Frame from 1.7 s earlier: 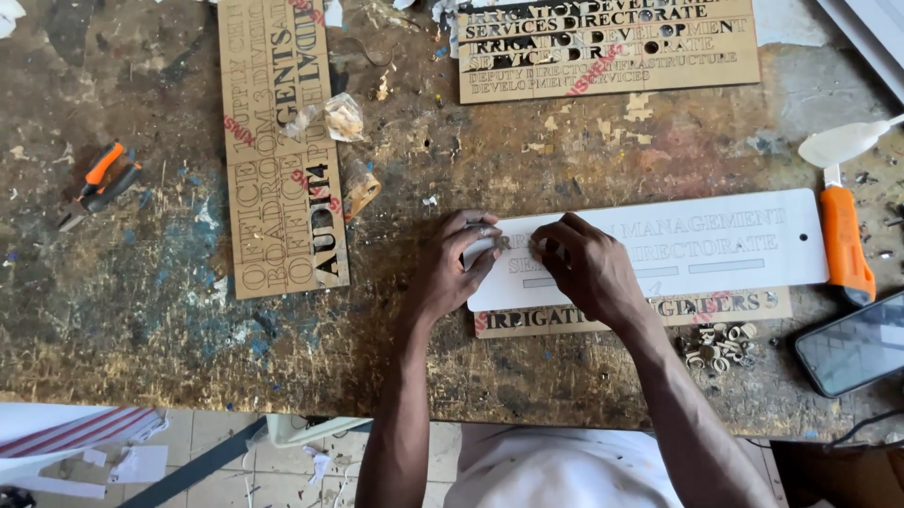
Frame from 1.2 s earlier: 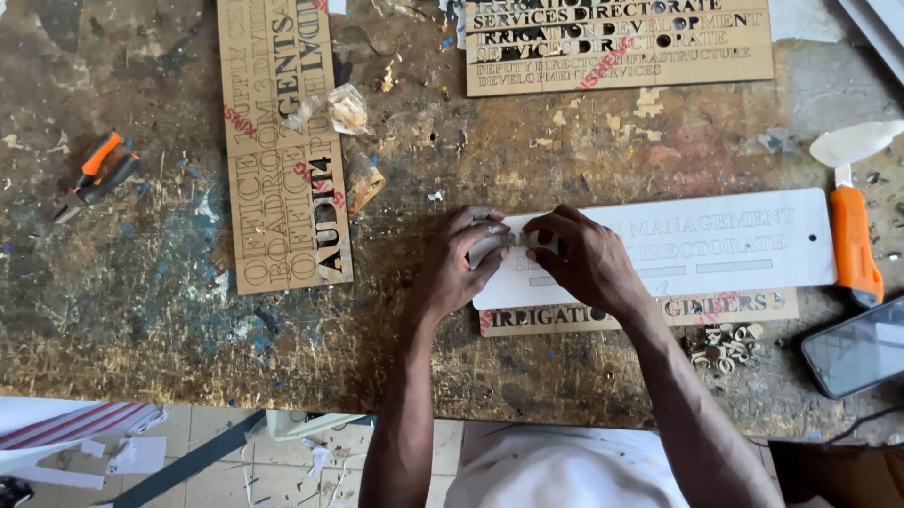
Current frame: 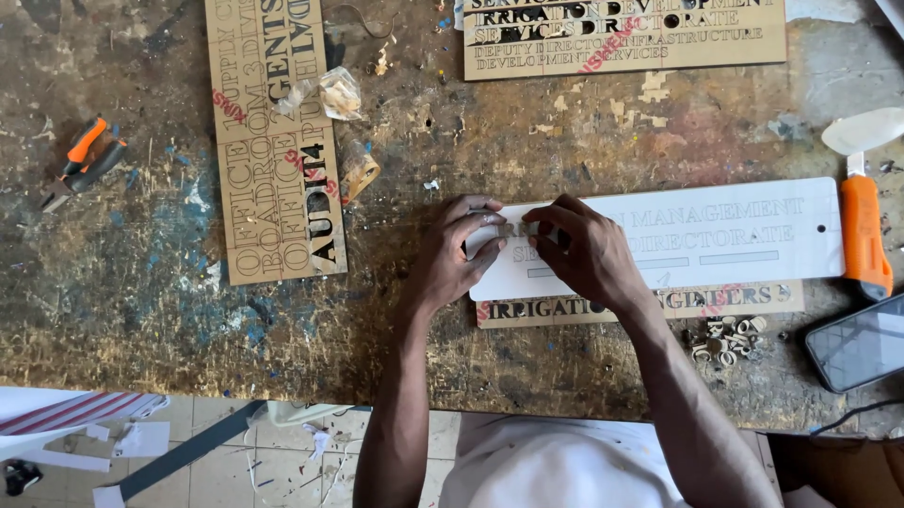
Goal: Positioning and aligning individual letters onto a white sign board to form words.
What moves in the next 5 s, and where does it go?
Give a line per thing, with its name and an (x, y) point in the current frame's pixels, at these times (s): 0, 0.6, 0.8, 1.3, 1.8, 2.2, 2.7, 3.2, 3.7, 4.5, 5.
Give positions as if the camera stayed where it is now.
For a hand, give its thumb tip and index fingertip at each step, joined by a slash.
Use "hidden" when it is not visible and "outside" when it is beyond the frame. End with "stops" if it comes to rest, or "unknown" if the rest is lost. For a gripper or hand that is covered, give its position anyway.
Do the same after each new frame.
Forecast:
right hand: (537, 241)/(525, 222) (536, 241)/(522, 221) (535, 242)/(522, 224) (535, 240)/(522, 220) (533, 239)/(525, 221) (533, 238)/(523, 221) (532, 238)/(524, 221) (533, 239)/(525, 220) (536, 240)/(526, 212) (547, 242)/(535, 236) (544, 244)/(532, 240)

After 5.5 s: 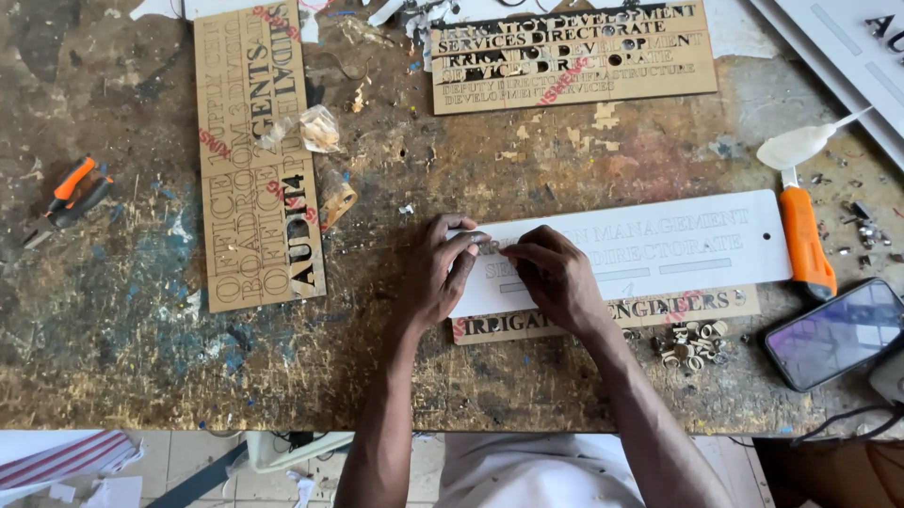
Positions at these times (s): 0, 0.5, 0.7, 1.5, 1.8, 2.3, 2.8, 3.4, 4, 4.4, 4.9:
left hand: (473, 245)/(488, 242) (473, 246)/(488, 243) (473, 246)/(488, 241) (470, 242)/(487, 237) (465, 237)/(485, 234) (464, 237)/(480, 232) (468, 237)/(484, 234) (472, 238)/(484, 234) (422, 272)/(443, 239) (570, 188)/(584, 193) (660, 337)/(670, 331)
right hand: (514, 256)/(504, 254) (515, 258)/(503, 256) (515, 258)/(502, 255) (516, 258)/(506, 255) (519, 256)/(509, 252) (518, 260)/(509, 256) (521, 259)/(512, 257) (523, 257)/(513, 256) (595, 249)/(569, 241) (597, 303)/(588, 265) (724, 354)/(718, 345)

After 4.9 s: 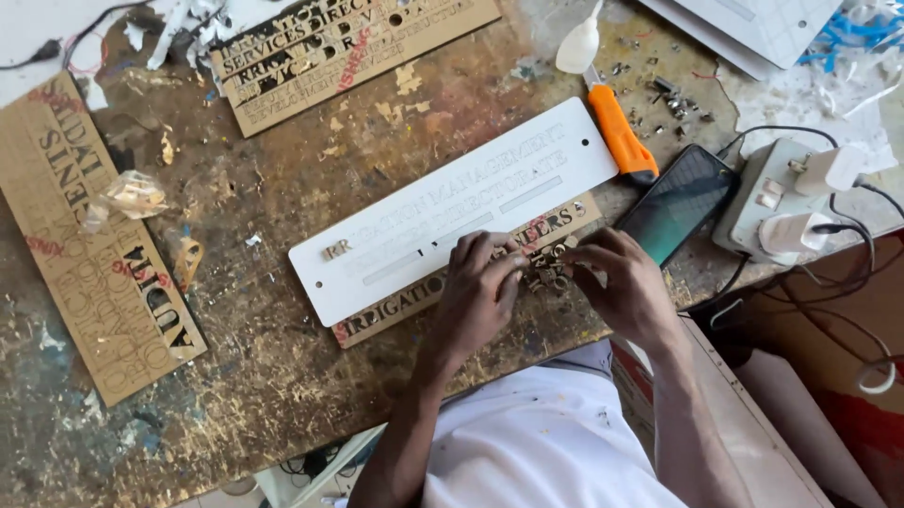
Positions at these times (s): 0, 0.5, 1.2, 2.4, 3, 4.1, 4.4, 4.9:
left hand: (517, 272)/(524, 264) (506, 288)/(512, 270) (492, 281)/(501, 276) (527, 266)/(530, 251) (480, 254)/(481, 241) (487, 253)/(484, 241) (466, 237)/(470, 241) (505, 280)/(512, 252)
right hand: (572, 268)/(564, 262) (576, 266)/(567, 252) (566, 266)/(563, 259) (568, 246)/(560, 242) (528, 239)/(508, 228) (525, 240)/(503, 230) (526, 239)/(505, 230) (533, 240)/(512, 231)

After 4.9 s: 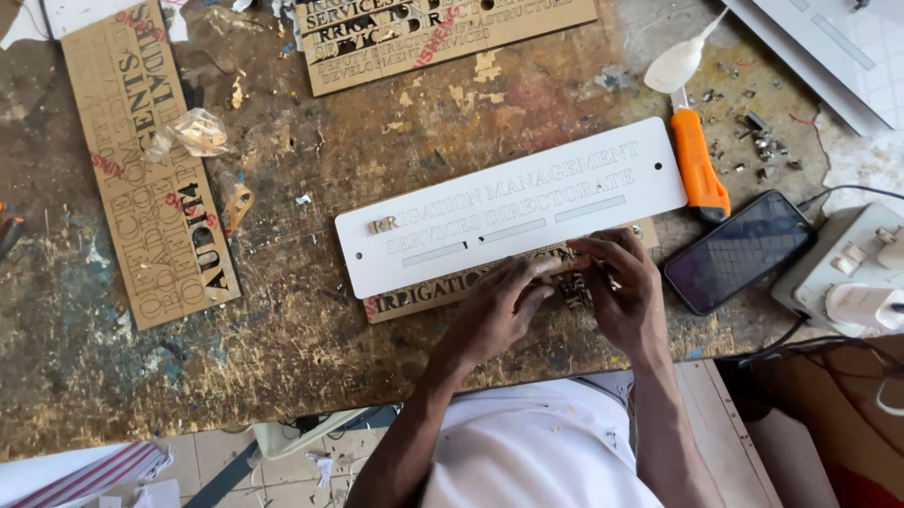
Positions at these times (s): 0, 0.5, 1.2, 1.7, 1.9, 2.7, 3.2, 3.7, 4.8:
small cut-out letter I: hidden (574, 270) (471, 270) (432, 244) (417, 224) (409, 216) (407, 216) stops
left hand: (549, 292)/(562, 266) (536, 301)/(554, 275) (459, 279)/(460, 273) (419, 255)/(416, 247) (378, 234)/(378, 227) (396, 227)/(384, 204) (398, 228)/(386, 206) (488, 258)/(488, 234) (537, 289)/(540, 277)
right hand: (587, 258)/(568, 244) (586, 276)/(572, 262) (473, 277)/(464, 260) (428, 240)/(422, 239) (411, 218)/(406, 218) (402, 208)/(400, 217) (399, 208)/(392, 210) (611, 249)/(600, 242) (608, 296)/(596, 285)

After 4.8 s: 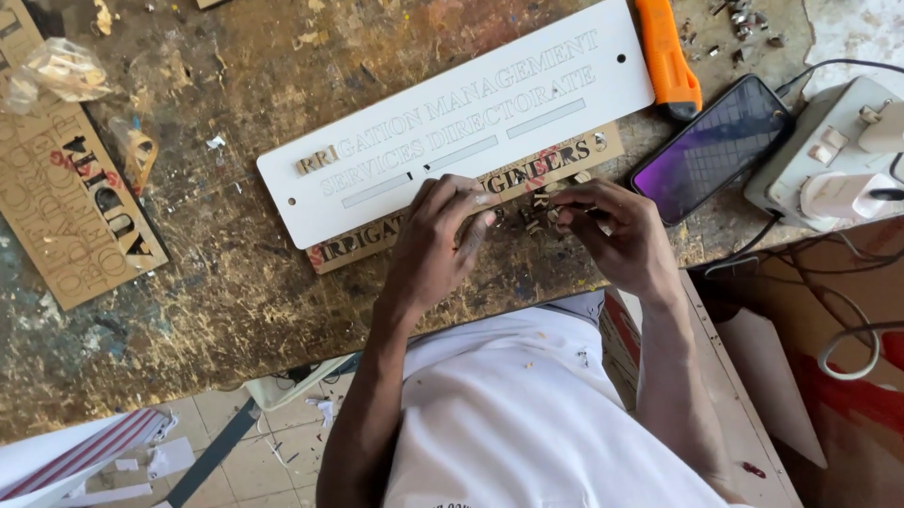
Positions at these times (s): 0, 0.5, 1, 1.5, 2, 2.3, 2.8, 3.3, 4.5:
small cut-out letter G: hidden hidden hidden hidden (486, 231) (446, 231) (359, 160) (343, 150) (346, 148)
left hand: (489, 215)/(493, 202) (482, 230)/(479, 221) (489, 229)/(488, 221) (493, 227)/(489, 223) (473, 236)/(468, 216) (446, 249)/(435, 227) (326, 184)/(303, 158) (343, 171)/(319, 137) (342, 171)/(322, 138)
right hand: (566, 215)/(553, 204) (524, 210)/(512, 204) (520, 205)/(505, 203) (520, 212)/(509, 201) (491, 225)/(471, 211) (455, 230)/(430, 218) (366, 168)/(355, 153) (350, 154)/(340, 140) (356, 154)/(341, 138)

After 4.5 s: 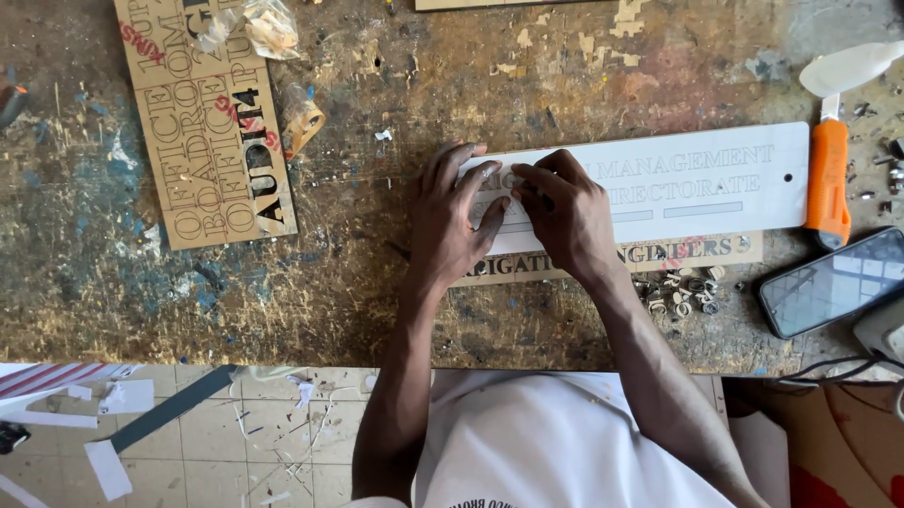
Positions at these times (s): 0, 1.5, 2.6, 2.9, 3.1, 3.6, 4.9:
small dark cut-out letter: hidden hidden hidden hidden hidden (686, 284) (645, 269)
left hand: (503, 201)/(499, 167) (507, 194)/(499, 164) (653, 282)/(663, 268) (648, 283)/(658, 277) (644, 287)/(654, 282) (677, 301)/(688, 279) (636, 276)/(634, 262)
right hand: (519, 188)/(513, 170) (546, 181)/(546, 161) (758, 277)/(753, 269) (701, 289)/(694, 280) (675, 292)/(678, 280) (684, 293)/(679, 288) (657, 278)/(650, 260)

